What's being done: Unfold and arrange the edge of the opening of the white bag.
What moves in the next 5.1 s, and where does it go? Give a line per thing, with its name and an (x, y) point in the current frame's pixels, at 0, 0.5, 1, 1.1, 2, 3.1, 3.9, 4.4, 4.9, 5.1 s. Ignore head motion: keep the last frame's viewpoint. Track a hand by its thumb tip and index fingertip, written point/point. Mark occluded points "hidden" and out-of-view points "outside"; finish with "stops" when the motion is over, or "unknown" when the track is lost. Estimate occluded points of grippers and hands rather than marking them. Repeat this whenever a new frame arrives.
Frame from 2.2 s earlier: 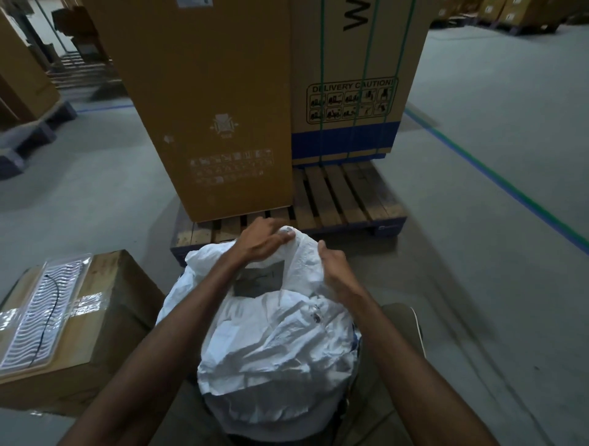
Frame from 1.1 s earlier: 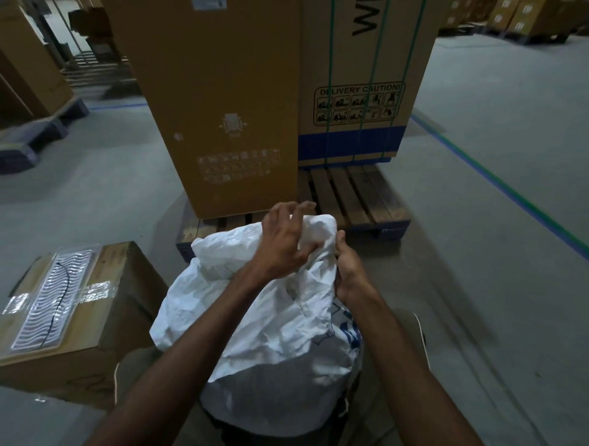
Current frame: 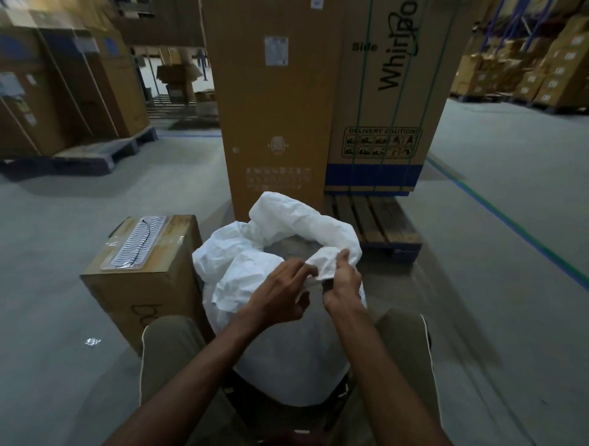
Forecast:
white woven sack: (285, 299) (284, 295) (284, 295) (284, 296) (276, 296) (286, 290) (289, 287) (296, 289) stops
left hand: (306, 296)/(313, 273) (271, 276)/(281, 267) (278, 294)/(289, 249) (278, 298)/(288, 269) (257, 273)/(257, 276) (307, 287)/(299, 266) (314, 295)/(321, 279) (335, 258)/(353, 234) (326, 237)/(329, 233) (332, 246)/(346, 224)
right hand: (341, 247)/(335, 262) (329, 245)/(320, 252) (312, 274)/(296, 270) (315, 275)/(301, 271) (286, 295)/(270, 253) (314, 256)/(318, 264) (347, 253)/(342, 261) (356, 260)/(346, 261) (337, 253)/(350, 253) (340, 256)/(341, 250)

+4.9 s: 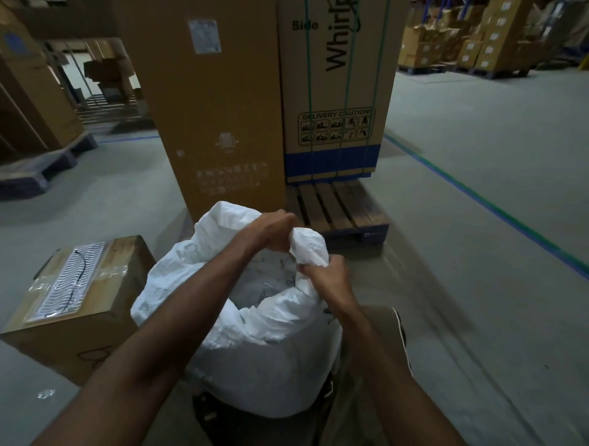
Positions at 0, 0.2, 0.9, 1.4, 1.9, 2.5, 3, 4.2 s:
white woven sack: (256, 311) (255, 313) (253, 311) (254, 308) (253, 312) (247, 314) (242, 312) (239, 317)
left hand: (284, 246)/(287, 242) (291, 255)/(304, 228) (305, 266)/(326, 237) (305, 257)/(323, 243) (301, 277)/(308, 270) (279, 335)/(283, 302) (269, 315)/(272, 310) (209, 319)/(220, 328)
right hand: (295, 266)/(311, 263) (299, 269)/(301, 260) (300, 277)/(297, 272) (293, 288)/(303, 284) (295, 287)/(306, 286) (307, 298)/(300, 289) (284, 334)/(269, 303) (243, 353)/(234, 339)

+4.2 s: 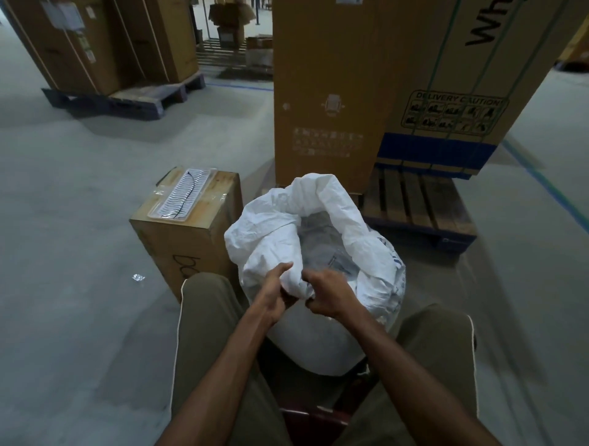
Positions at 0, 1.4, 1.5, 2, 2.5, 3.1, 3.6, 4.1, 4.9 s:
left hand: (293, 263)/(296, 275) (247, 272)/(262, 268) (248, 269)/(262, 272) (256, 253)/(256, 256) (264, 245)/(262, 254) (259, 247)/(267, 252) (265, 247)/(243, 248) (268, 263)/(268, 260) (255, 250)/(254, 247)
right hand: (314, 303)/(310, 288) (259, 288)/(266, 263) (263, 273)/(262, 250) (252, 280)/(256, 255) (263, 281)/(262, 272) (254, 288)/(262, 259) (248, 286)/(256, 269) (261, 264)/(241, 237) (285, 235)/(266, 212)

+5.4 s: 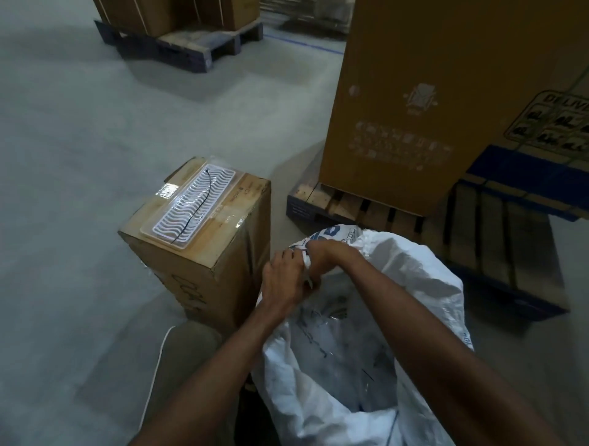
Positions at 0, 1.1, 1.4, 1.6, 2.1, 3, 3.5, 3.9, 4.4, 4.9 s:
white woven sack: (359, 340) (360, 360) (354, 360) (358, 358) (358, 363) (356, 371) (358, 374) (357, 373) (362, 368) (361, 365)
left hand: (314, 282)/(300, 254) (320, 288)/(329, 266) (355, 298)/(360, 256) (369, 289)/(364, 269) (355, 292)/(366, 254) (392, 309)/(420, 270) (393, 310)/(392, 277) (421, 306)/(419, 303) (422, 342)/(455, 321) (420, 331)/(443, 312)
right hand: (312, 284)/(310, 262) (365, 285)/(366, 245) (361, 286)/(366, 274) (367, 295)/(374, 271) (395, 307)/(396, 280) (398, 318)/(408, 300) (401, 339)/(426, 332) (405, 335)/(419, 329) (430, 353)/(424, 341) (434, 374)/(445, 366)

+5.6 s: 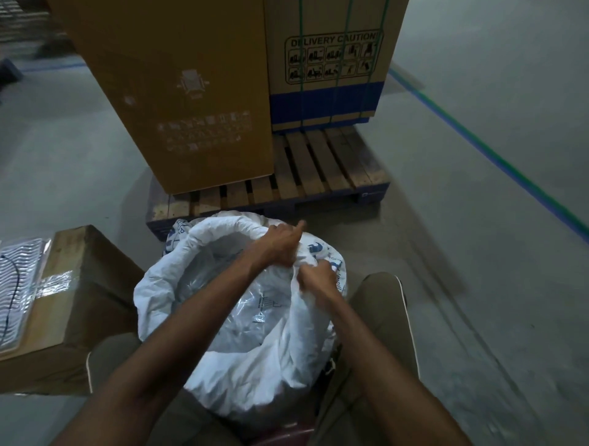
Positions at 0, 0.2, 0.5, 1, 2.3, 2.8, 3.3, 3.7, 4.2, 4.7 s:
white woven sack: (244, 315) (242, 314) (243, 312) (242, 308) (245, 304) (244, 304) (245, 305) (248, 320) (246, 351) (248, 347)
left hand: (290, 263)/(303, 226) (291, 272)/(308, 240) (301, 262)/(294, 248) (302, 275)/(315, 252) (292, 273)/(330, 246) (320, 264)/(315, 264) (314, 263)/(325, 227) (271, 341)/(275, 308) (266, 377)/(265, 343) (231, 355)/(237, 356)
right hand: (299, 275)/(304, 272) (300, 279)/(296, 271) (291, 283)/(322, 265) (301, 281)/(304, 277) (305, 274)/(303, 279) (309, 275)/(344, 277) (314, 260)/(290, 265) (308, 301)/(303, 288) (299, 316)/(279, 329) (311, 322)/(284, 321)

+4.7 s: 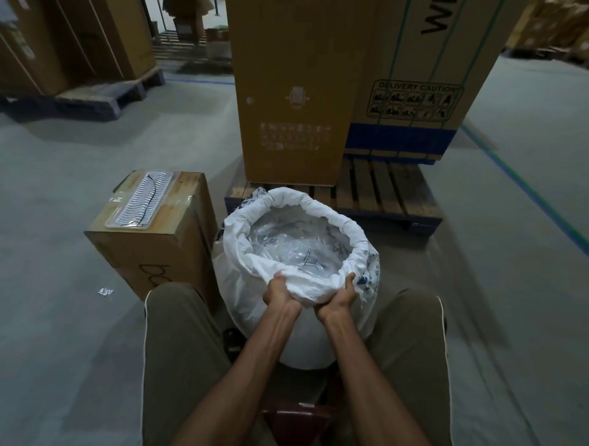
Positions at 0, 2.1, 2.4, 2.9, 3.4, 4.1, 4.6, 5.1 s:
white woven sack: (297, 274) (297, 268) (297, 267) (297, 269) (295, 272) (293, 261) stops
left hand: (286, 272)/(287, 280) (266, 297)/(278, 286) (249, 270)/(252, 281) (243, 264)/(248, 273) (221, 281)/(237, 279) (228, 257)/(230, 262) (244, 249)/(215, 244) (221, 255)/(231, 257)
right hand: (352, 268)/(328, 269) (337, 291)/(331, 306) (340, 295)/(326, 297) (343, 299)/(357, 323) (264, 313)/(269, 295) (264, 314)/(268, 301) (254, 305)/(251, 298) (262, 310)/(256, 297)

